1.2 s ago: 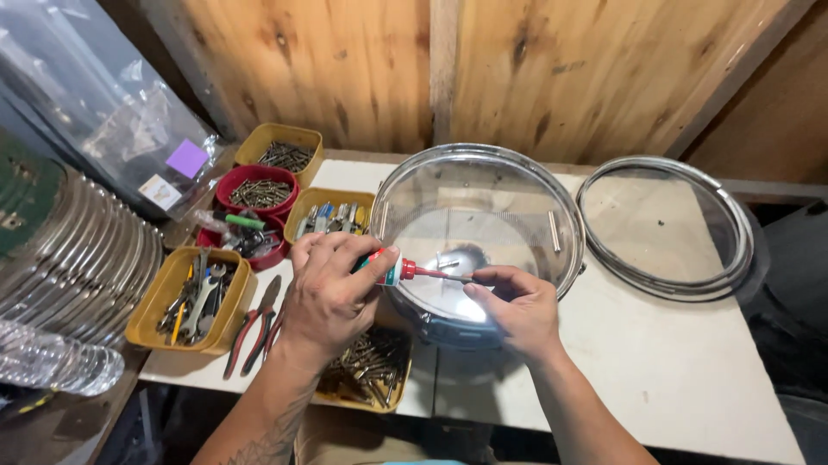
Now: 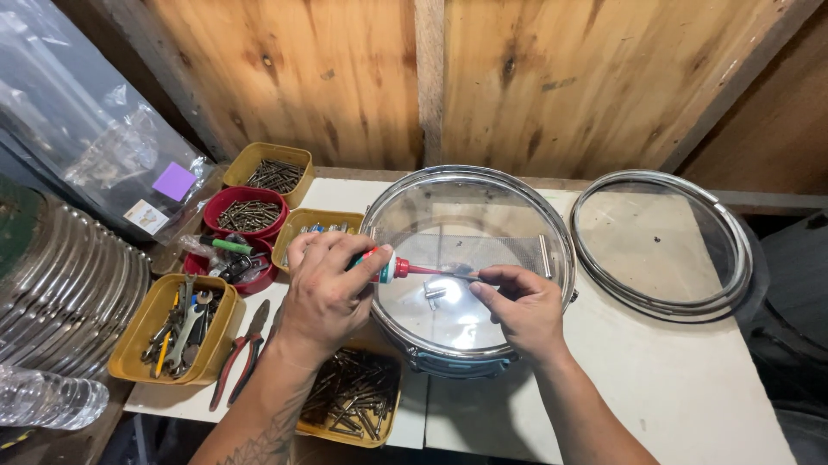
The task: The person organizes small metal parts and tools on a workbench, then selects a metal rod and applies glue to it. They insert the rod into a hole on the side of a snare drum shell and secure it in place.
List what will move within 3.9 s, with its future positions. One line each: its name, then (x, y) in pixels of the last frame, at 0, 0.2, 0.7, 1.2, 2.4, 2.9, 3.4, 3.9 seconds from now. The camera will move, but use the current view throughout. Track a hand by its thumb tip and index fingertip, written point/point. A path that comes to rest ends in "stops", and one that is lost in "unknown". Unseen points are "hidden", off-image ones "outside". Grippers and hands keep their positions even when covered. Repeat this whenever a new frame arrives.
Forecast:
small white glue bottle with red nozzle: (379, 266) (364, 268) (257, 279) (263, 274) (267, 289) stops
metal tension rod: (474, 278) (461, 278) (498, 300) (562, 334) (530, 355) (518, 352) (522, 348) (517, 357)
left hand: (368, 275)/(392, 254) (354, 282)/(372, 254) (281, 287)/(254, 269) (277, 278)/(258, 270) (327, 345)/(288, 315) (341, 352)/(309, 318) (347, 354)/(317, 322) (405, 384)/(392, 356)
right hand: (473, 287)/(482, 274) (473, 288)/(483, 276) (513, 308)/(520, 296) (578, 342)/(585, 334) (541, 362)/(533, 352) (523, 360)/(516, 350) (529, 366)/(522, 345) (513, 367)/(518, 354)

